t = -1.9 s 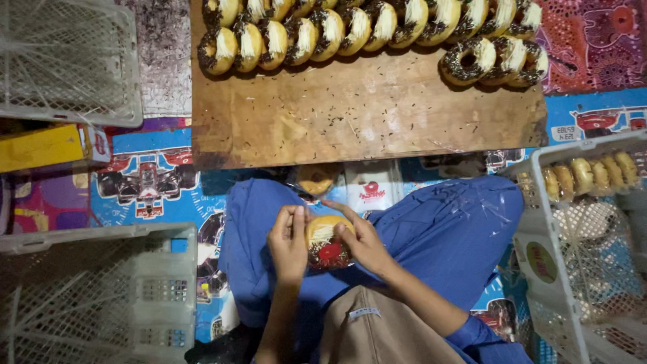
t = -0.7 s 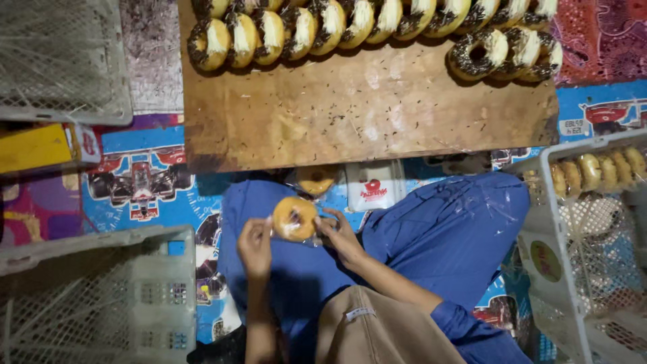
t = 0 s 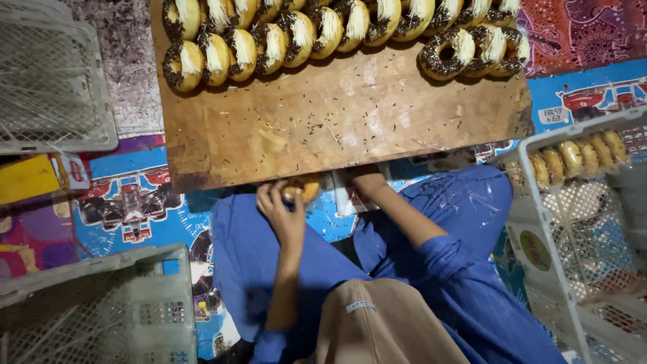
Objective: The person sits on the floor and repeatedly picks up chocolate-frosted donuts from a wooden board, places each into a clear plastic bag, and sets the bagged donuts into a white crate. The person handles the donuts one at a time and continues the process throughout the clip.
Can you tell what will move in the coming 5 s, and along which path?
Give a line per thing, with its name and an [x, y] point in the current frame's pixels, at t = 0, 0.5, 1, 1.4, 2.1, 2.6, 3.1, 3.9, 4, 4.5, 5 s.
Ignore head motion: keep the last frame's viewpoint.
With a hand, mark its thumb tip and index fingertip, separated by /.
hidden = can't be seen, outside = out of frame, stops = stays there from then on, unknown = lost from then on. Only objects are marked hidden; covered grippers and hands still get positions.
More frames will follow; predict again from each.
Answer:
chocolate-frosted donut: [446, 54] [446, 54] [446, 54] [446, 54] [446, 54] [394, 134] [327, 190] [372, 278] [384, 290] [345, 253] [308, 262]
clear plastic bag with red logo: hidden [348, 193] [375, 208] [407, 195] [323, 159] [301, 151] [317, 183] [378, 282] [391, 292] [344, 260] [309, 261]
left hand: [298, 192]/[283, 183] [357, 219]/[350, 209] [387, 207]/[389, 208] [432, 206]/[437, 184] [301, 145]/[310, 141] [267, 149]/[288, 132] [291, 185]/[296, 143] [376, 255]/[361, 246] [377, 264]/[362, 258] [346, 293]/[353, 275] [279, 228]/[276, 229]
right hand: [347, 177]/[342, 154] [342, 170]/[337, 154] [394, 234]/[387, 222] [419, 221]/[417, 216] [389, 174]/[385, 149] [399, 157]/[434, 95] [365, 218]/[349, 205] [395, 255]/[387, 229] [413, 253]/[409, 230] [385, 261]/[390, 264] [323, 240]/[332, 237]

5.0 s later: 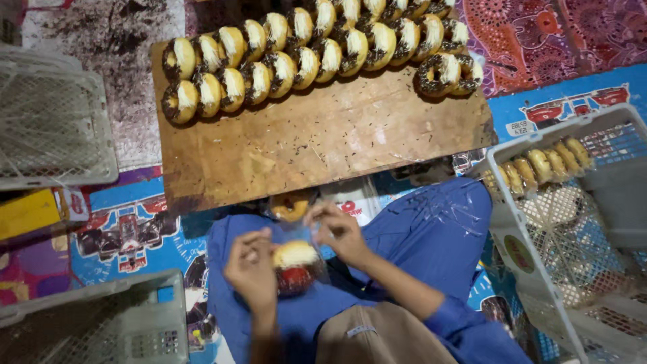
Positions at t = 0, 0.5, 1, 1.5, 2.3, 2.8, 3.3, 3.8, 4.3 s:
stack of bagged donuts: hidden hidden [292, 208] [347, 230] [542, 231] [540, 206] [549, 212] stops
chocolate-frosted donut: [295, 267] [272, 257] hidden hidden hidden hidden hidden hidden hidden
clear plastic bag with red logo: [295, 263] [272, 258] hidden hidden hidden hidden hidden hidden hidden
clear plastic bag with red logo: hidden hidden hidden hidden hidden hidden [358, 213] [353, 200] [396, 200]
left hand: [267, 234]/[264, 235] [255, 272]/[251, 275] [286, 201]/[279, 194] [342, 235]/[334, 210] [493, 278]/[489, 218] [356, 218]/[344, 201] [354, 235]/[339, 210] [357, 207]/[353, 202] [422, 216]/[423, 196]
right hand: [307, 242]/[316, 240] [290, 266]/[300, 258] [292, 208]/[314, 191] [341, 242]/[364, 207] [493, 265]/[515, 226] [511, 214]/[523, 196] [349, 196]/[348, 186] [362, 224]/[359, 214] [396, 226]/[389, 205]

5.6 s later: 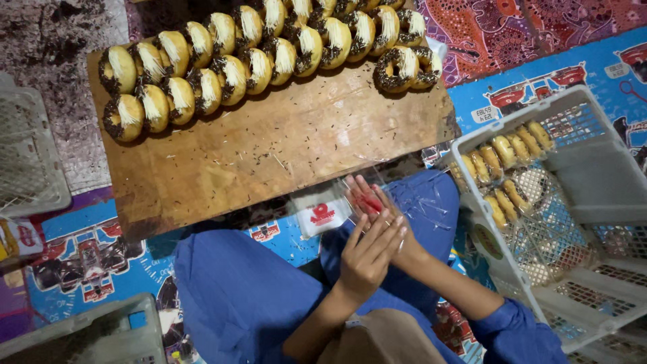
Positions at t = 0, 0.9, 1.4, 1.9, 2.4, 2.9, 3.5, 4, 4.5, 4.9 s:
chocolate-frosted donut: [396, 69] [396, 69] [396, 69] [386, 77] [295, 206] [256, 207] [332, 297] [287, 290] [279, 249] [262, 284]
clear plastic bag with red logo: [369, 203] [352, 204] [366, 207] [239, 203] [251, 194] [253, 203] [333, 288] [291, 282] [281, 245] [265, 279]
left hand: [392, 244]/[402, 227] [381, 241]/[388, 221] [326, 252]/[294, 200] [211, 202]/[226, 192] [232, 205]/[244, 182] [264, 219]/[282, 182] [324, 268]/[328, 267] [276, 278]/[289, 265] [257, 294]/[208, 274] [231, 258]/[241, 264]
right hand: [356, 220]/[345, 188] [358, 231]/[342, 205] [339, 234]/[333, 197] [395, 108]/[395, 44] [293, 233]/[301, 186] [282, 241]/[288, 201] [301, 279]/[292, 263] [348, 205]/[344, 197] [274, 265]/[280, 215] [269, 233]/[268, 236]

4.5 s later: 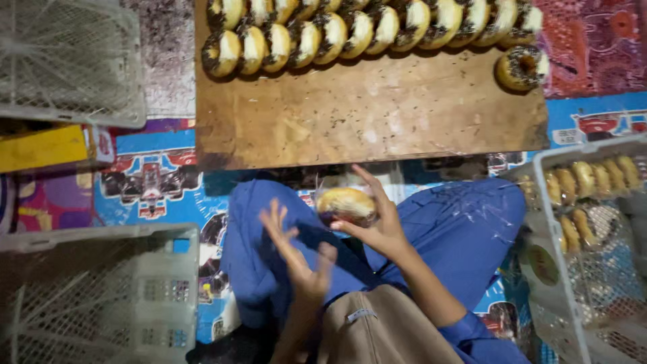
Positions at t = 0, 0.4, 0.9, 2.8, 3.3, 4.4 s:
chocolate-frosted donut: [346, 207] [307, 237] [272, 223] hidden hidden [309, 183]
chocolate-frosted donut: [521, 69] [521, 69] [521, 69] [516, 62] [408, 166] [379, 265]
clear plastic bag with red logo: [345, 205] [308, 234] [275, 225] hidden hidden [309, 183]
clear plastic bag with red logo: hidden hidden hidden [338, 147] [336, 144] [379, 256]
left hand: [322, 243]/[279, 211] [285, 208]/[291, 216] [259, 232]/[255, 243] [325, 128]/[332, 130] [313, 139]/[329, 135] [371, 230]/[371, 219]
right hand: [334, 222]/[350, 176] [325, 194]/[322, 197] [323, 212]/[326, 220] [487, 99]/[554, 40] [400, 193]/[454, 135] [376, 219]/[375, 207]

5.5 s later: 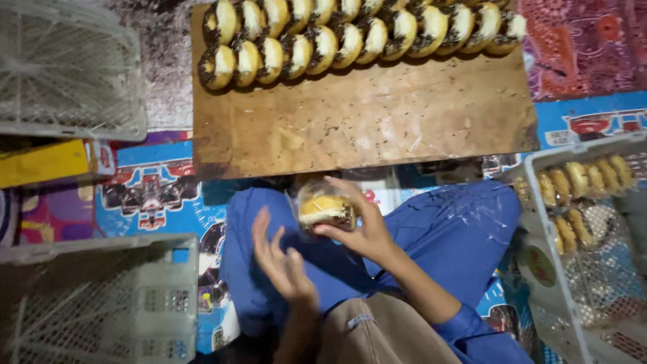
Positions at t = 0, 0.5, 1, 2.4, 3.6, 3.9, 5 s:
chocolate-frosted donut: [326, 213] [291, 230] [318, 227] [310, 179] [309, 189] stops
clear plastic bag with red logo: [325, 208] [291, 225] [318, 227] [310, 179] [309, 189] stops
clear plastic bag with red logo: hidden hidden hidden [362, 192] [313, 144] [238, 158] [270, 164]
left hand: [295, 248]/[268, 225] [256, 206]/[261, 210] [240, 230]/[237, 231] [330, 206]/[316, 181] [287, 185]/[272, 159] [200, 163]/[214, 133] [223, 169]/[231, 143]
right hand: [320, 227]/[329, 186] [306, 187]/[306, 192] [323, 237]/[324, 242] [365, 177]/[363, 166] [298, 167]/[297, 147] [223, 191]/[217, 156] [275, 197]/[264, 170]

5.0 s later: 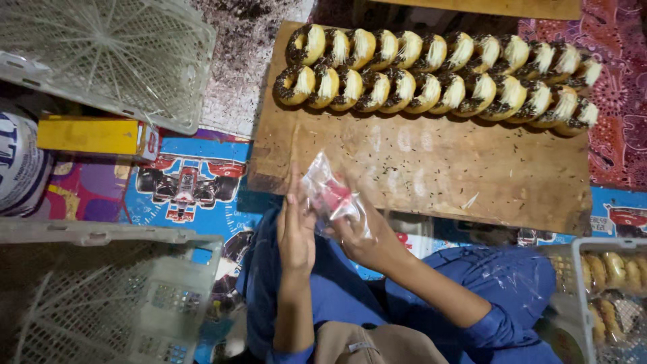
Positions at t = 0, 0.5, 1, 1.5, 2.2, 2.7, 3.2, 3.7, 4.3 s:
chocolate-frosted donut: [294, 85] [294, 85] [296, 86] [323, 194] [363, 227] [435, 333] [412, 310] [387, 260] [362, 289]
clear plastic bag with red logo: [333, 197] [324, 216] [247, 203] [267, 186] [357, 219] [431, 319] [410, 308] [381, 259] [362, 283]
left hand: [289, 194]/[297, 167] [286, 223]/[301, 182] [209, 210]/[224, 195] [231, 200]/[252, 170] [350, 226]/[365, 200] [414, 290]/[419, 289] [395, 292]/[397, 277] [406, 315]/[352, 269] [336, 251]/[339, 259]
right hand: [328, 229]/[325, 202] [312, 254]/[295, 215] [292, 112]/[314, 60] [325, 222]/[338, 174] [394, 268]/[428, 254] [424, 288]/[433, 267] [428, 298]/[426, 282] [390, 275]/[411, 242] [384, 262]/[381, 248]

